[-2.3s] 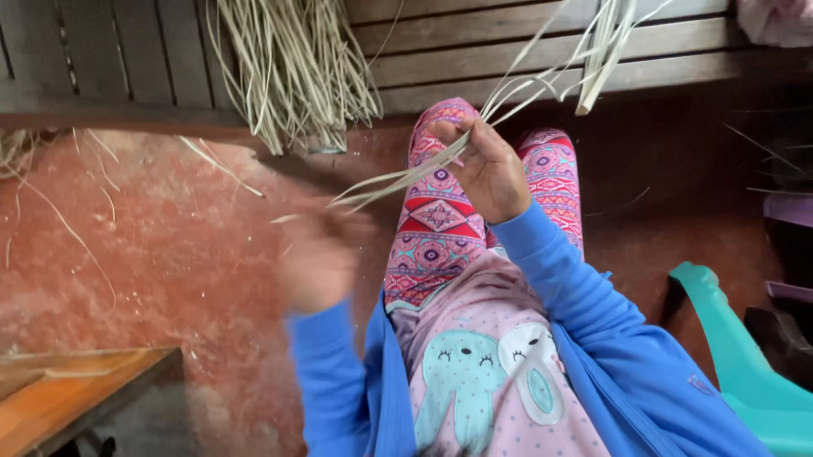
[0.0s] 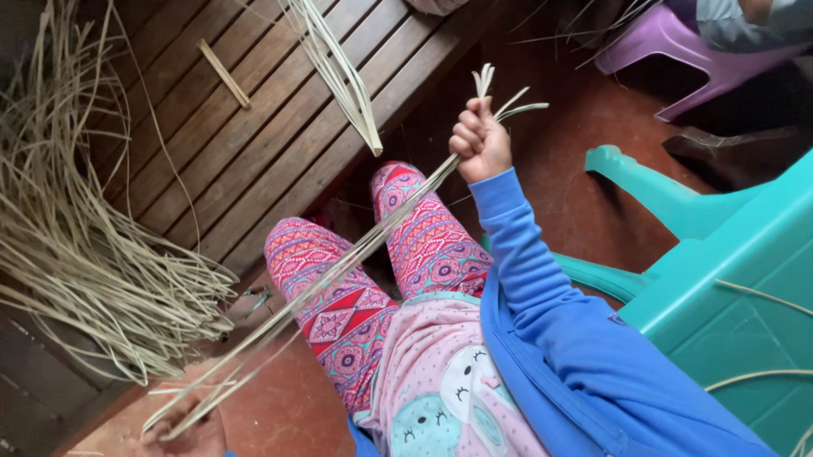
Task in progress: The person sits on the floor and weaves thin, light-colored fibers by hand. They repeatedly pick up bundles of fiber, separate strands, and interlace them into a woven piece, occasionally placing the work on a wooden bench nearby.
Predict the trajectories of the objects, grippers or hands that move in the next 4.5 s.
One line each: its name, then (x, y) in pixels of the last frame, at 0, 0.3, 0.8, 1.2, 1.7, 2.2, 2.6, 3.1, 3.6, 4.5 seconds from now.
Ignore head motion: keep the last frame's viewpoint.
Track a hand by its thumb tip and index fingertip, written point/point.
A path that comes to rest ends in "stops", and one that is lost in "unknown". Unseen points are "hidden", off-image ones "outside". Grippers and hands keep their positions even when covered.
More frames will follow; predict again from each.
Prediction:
bundle of thin pale fiber strands: (362, 249) (363, 236) (385, 201) (335, 284) (340, 268) (334, 271) (328, 268) (338, 269) (342, 266) (342, 274)
left hand: (141, 444)/(143, 442) (167, 406)/(164, 404) (286, 298)/(261, 295) (299, 271)/(285, 259) (332, 292)/(305, 263) (338, 288)/(312, 262) (316, 275)/(315, 272) (309, 283)/(297, 264) (306, 280)/(301, 268) (310, 281)/(307, 268)
right hand: (486, 96)/(476, 106) (525, 82)/(515, 89) (488, 103)/(564, 64) (336, 304)/(317, 279) (362, 267)/(366, 284) (356, 273)/(356, 293) (362, 278)/(366, 290) (362, 266)/(356, 283) (361, 259)/(356, 276) (352, 267)/(353, 285)

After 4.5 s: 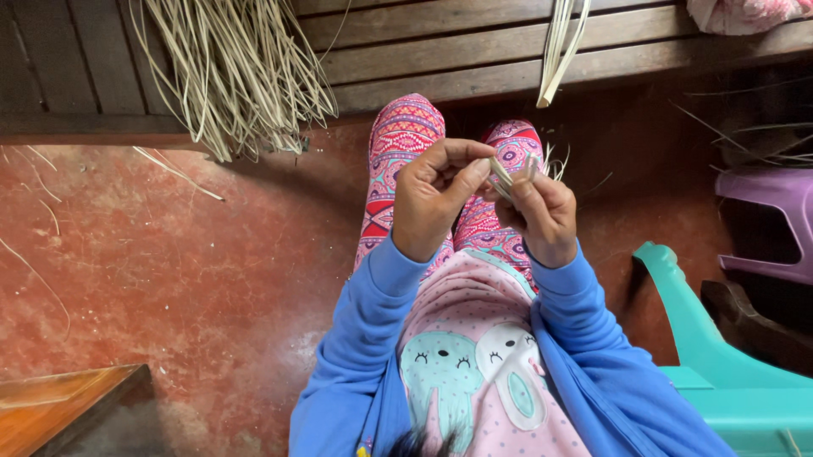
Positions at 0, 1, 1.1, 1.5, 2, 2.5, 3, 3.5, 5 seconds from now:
bundle of thin pale fiber strands: (508, 179) (507, 174) (507, 172) (503, 170) (502, 169) (498, 165) (495, 167) (490, 169) (419, 170)
left hand: (487, 163)/(491, 148) (496, 172)/(488, 139) (501, 175)/(494, 140) (497, 185)/(494, 141) (485, 166)/(486, 148) (483, 157)/(481, 149) (469, 152)/(476, 138) (479, 155)/(481, 137) (353, 166)/(355, 156)
right hand: (516, 180)/(492, 196) (525, 175)/(509, 178) (530, 172)/(512, 175) (521, 173)/(512, 173) (508, 171)/(496, 169) (497, 177)/(484, 182) (499, 179)/(481, 187) (491, 178)/(484, 198) (484, 176)/(489, 177)

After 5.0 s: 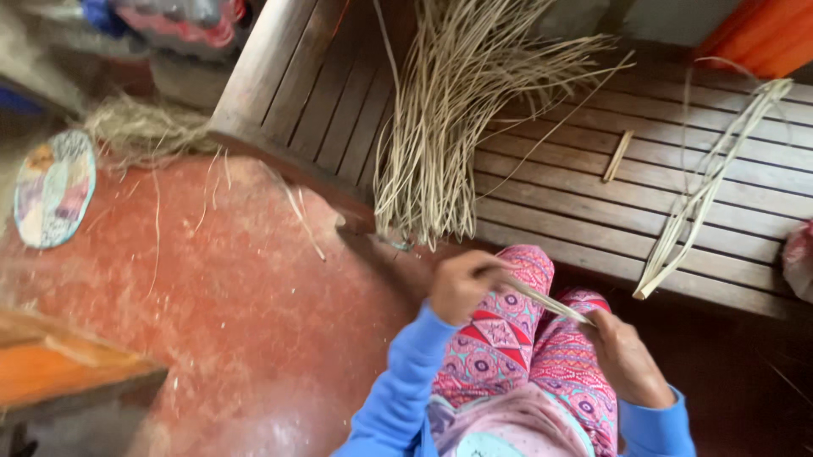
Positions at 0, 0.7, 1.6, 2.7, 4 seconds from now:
bundle of thin pale fiber strands: (540, 298) (374, 163) hidden hidden hidden
bundle of pale split fiber strips: (705, 184) (705, 184) (688, 222) (626, 210) (614, 233)
left hand: (507, 272)/(510, 267) (364, 233)/(364, 232) (442, 277)/(432, 268) (596, 300)/(597, 306) (606, 300)/(597, 290)
right hand: (582, 328)/(587, 331) (515, 193)/(507, 170) (648, 282)/(657, 293) (591, 316)/(598, 308) (635, 301)/(628, 299)

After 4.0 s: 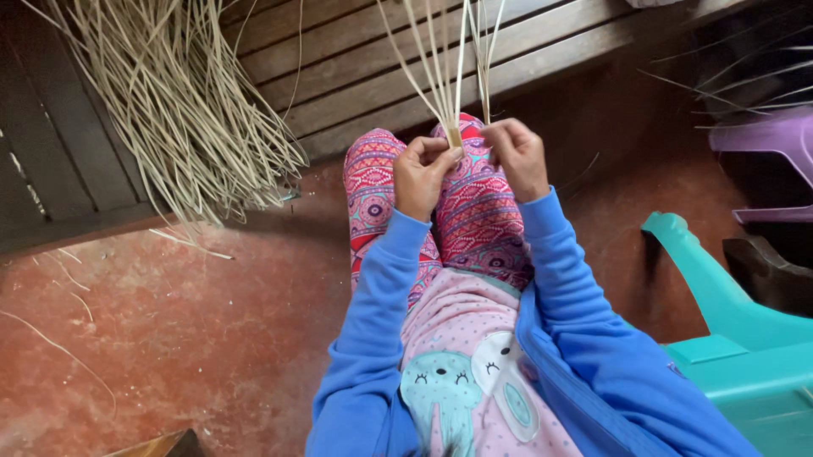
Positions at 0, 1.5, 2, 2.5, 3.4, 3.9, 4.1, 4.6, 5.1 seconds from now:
bundle of pale split fiber strips: (436, 63) (448, 100) (418, 100) (462, 100) (445, 77) (394, 104) (408, 101) (457, 90) (611, 259)
left hand: (460, 149)/(449, 143) (468, 168)/(466, 173) (445, 165)/(444, 167) (465, 175)/(467, 176) (450, 163)/(453, 169) (422, 146)/(424, 160) (441, 161)/(442, 165) (441, 161)/(446, 166) (415, 130)/(415, 143)
right hand: (488, 130)/(482, 131) (471, 151)/(480, 143) (515, 147)/(523, 145) (460, 114)/(470, 135) (472, 108)/(474, 124) (479, 182)/(479, 208) (487, 101)/(484, 109) (446, 120)/(461, 139) (616, 243)/(609, 263)

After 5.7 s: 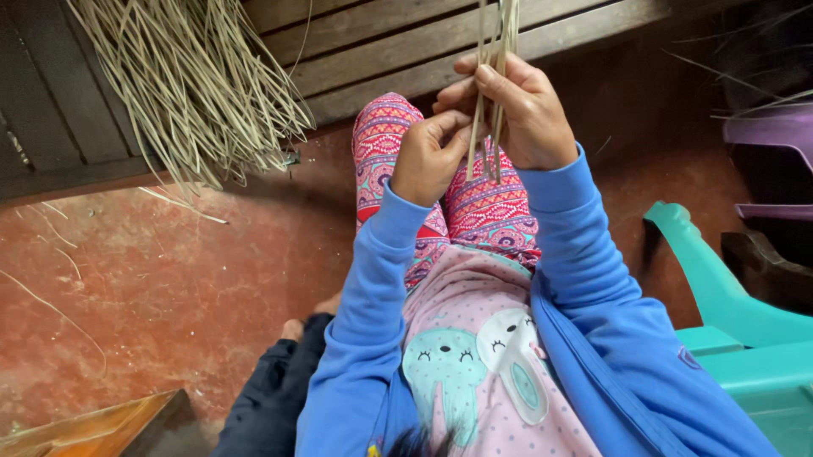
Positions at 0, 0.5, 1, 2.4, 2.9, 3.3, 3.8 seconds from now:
bundle of pale split fiber strips: (498, 57) (493, 43) (436, 30) (458, 81) (404, 120) (397, 123) (396, 142)
left hand: (477, 128)/(483, 135) (509, 137)/(503, 113) (512, 86)/(508, 77) (330, 251)/(348, 250) (184, 298)/(182, 313) (391, 224)/(387, 202) (398, 173)/(388, 156)
right hand: (481, 71)/(461, 65) (482, 89)/(468, 99) (626, 95)/(592, 54) (480, 24)/(462, 37) (526, 6)/(509, 11) (397, 104)/(382, 109) (399, 127)/(374, 129)

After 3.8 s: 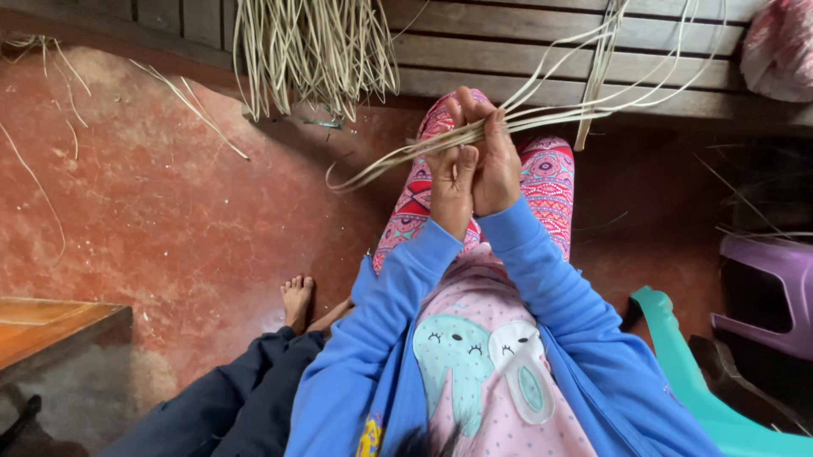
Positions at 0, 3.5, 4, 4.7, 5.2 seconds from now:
bundle of pale split fiber strips: (489, 127) (595, 158) (667, 171) (642, 102) outside
left hand: (478, 155)/(469, 140) (362, 132)/(362, 129) (463, 131)/(470, 110) (439, 77)/(410, 73) (606, 163)/(620, 126)
right hand: (501, 114)/(480, 106) (812, 172)/(812, 168) (780, 169)/outside (592, 171)/(710, 107) outside

